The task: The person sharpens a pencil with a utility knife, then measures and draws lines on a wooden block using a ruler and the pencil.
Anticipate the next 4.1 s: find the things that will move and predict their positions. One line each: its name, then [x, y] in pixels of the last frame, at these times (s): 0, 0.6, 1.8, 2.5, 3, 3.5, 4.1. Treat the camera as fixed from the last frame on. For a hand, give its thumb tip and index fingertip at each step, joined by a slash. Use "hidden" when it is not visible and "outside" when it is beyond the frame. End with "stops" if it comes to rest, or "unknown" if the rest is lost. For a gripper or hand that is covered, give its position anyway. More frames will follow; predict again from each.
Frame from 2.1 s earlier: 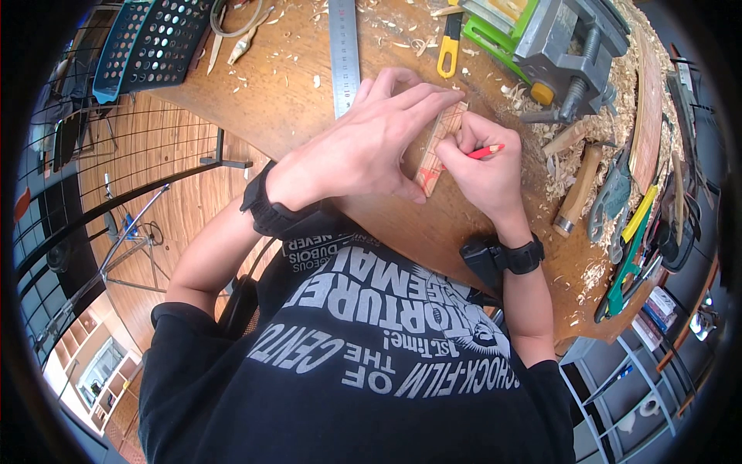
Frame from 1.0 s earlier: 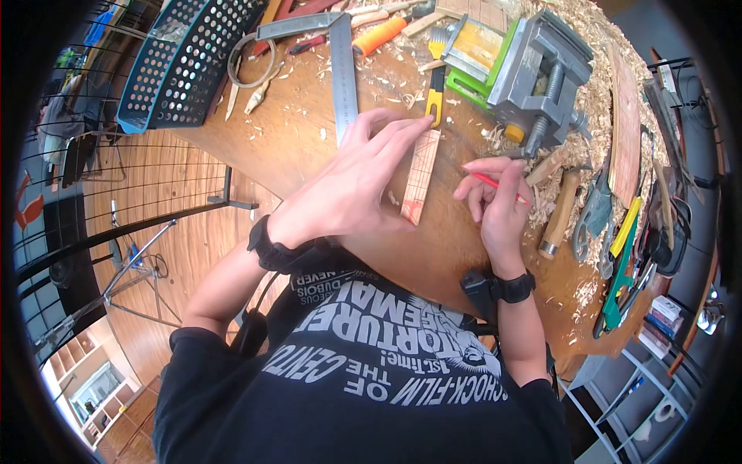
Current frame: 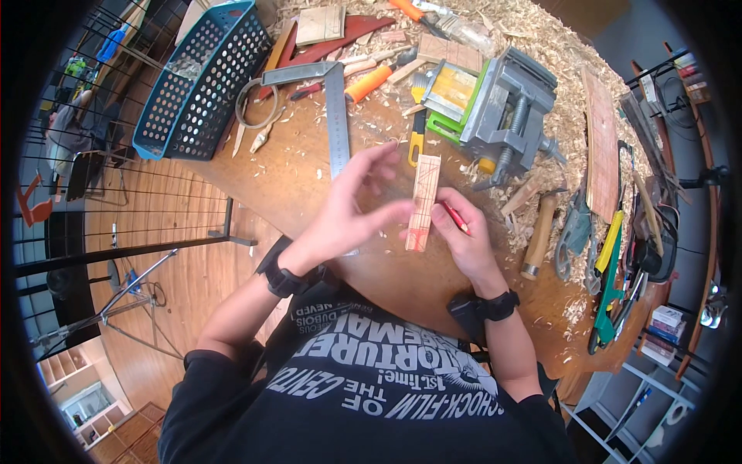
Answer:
red pencil: [452, 213] [449, 221] [463, 202] stops
left hand: [405, 209]/[397, 150] [408, 164]/[417, 159] [409, 159]/[403, 158] [405, 118]/[407, 121] [407, 116]/[411, 115] [404, 113]/[409, 106] [404, 111]/[404, 105]
right hand: [433, 207]/[418, 198] [429, 212]/[415, 202] [442, 203]/[440, 194] [494, 416]/[501, 411] [608, 416]/[604, 359] [572, 373]/[557, 333] [583, 386]/[568, 385]

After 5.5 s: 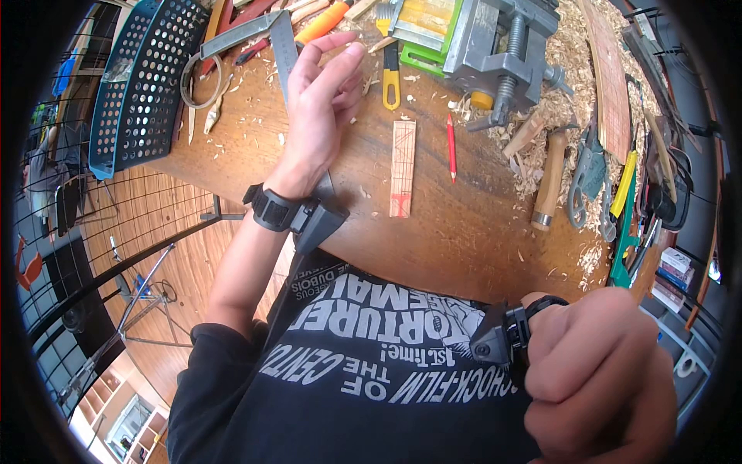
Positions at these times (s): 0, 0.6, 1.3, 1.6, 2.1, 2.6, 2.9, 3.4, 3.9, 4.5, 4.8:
small marked wooden block: [402, 168] [402, 168] [402, 168] [402, 168] [404, 169] [407, 172] [423, 194] [439, 198] stops
left hand: [352, 50]/[361, 37] [369, 57]/[367, 69] [374, 90]/[372, 87] [400, 172]/[386, 128] [387, 221]/[410, 106] [392, 219]/[418, 109] [407, 238]/[436, 132] [427, 239]/[455, 148] unknown
right hand: [614, 395]/[577, 400] [524, 193]/[552, 203] [443, 183]/[453, 192] [448, 191]/[454, 203] [460, 190]/[471, 208] [495, 191]/[503, 204] [505, 197]/[505, 211] [614, 423]/[601, 386] [636, 388]/[618, 349] [685, 350]/[656, 303] unknown

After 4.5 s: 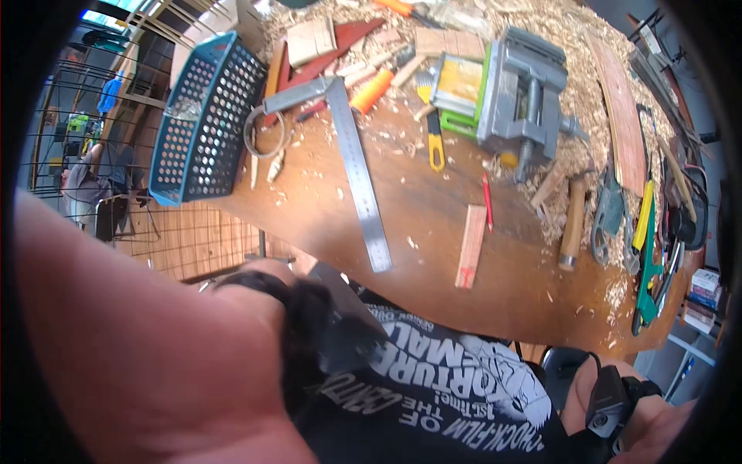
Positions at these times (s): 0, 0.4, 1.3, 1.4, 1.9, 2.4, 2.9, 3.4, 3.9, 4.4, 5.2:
small marked wooden block: [471, 246] [471, 246] [471, 246] [471, 246] [471, 246] [471, 246] [471, 246] [478, 237] [474, 216] [468, 200] [474, 197]
left hand: [135, 176]/[100, 111] [104, 192]/[61, 85] [91, 323]/[43, 163] [95, 316]/[53, 163] unknown
right hand: [663, 328]/[638, 301] [722, 234]/[684, 203] unknown

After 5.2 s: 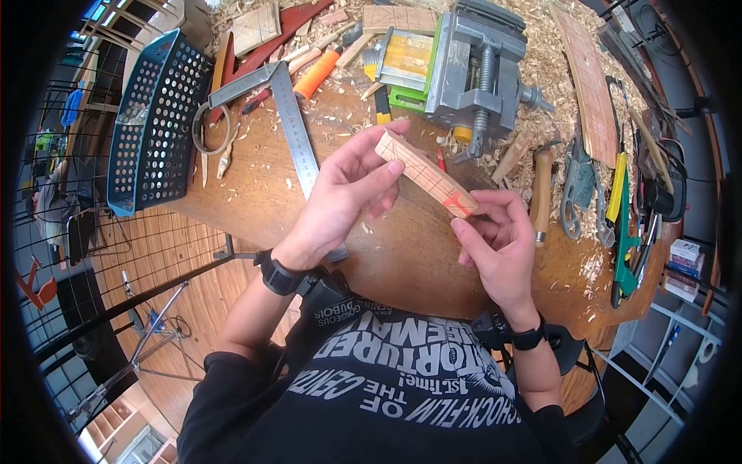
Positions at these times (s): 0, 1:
left hand: [402, 164]/[404, 126] [403, 168]/[408, 142]

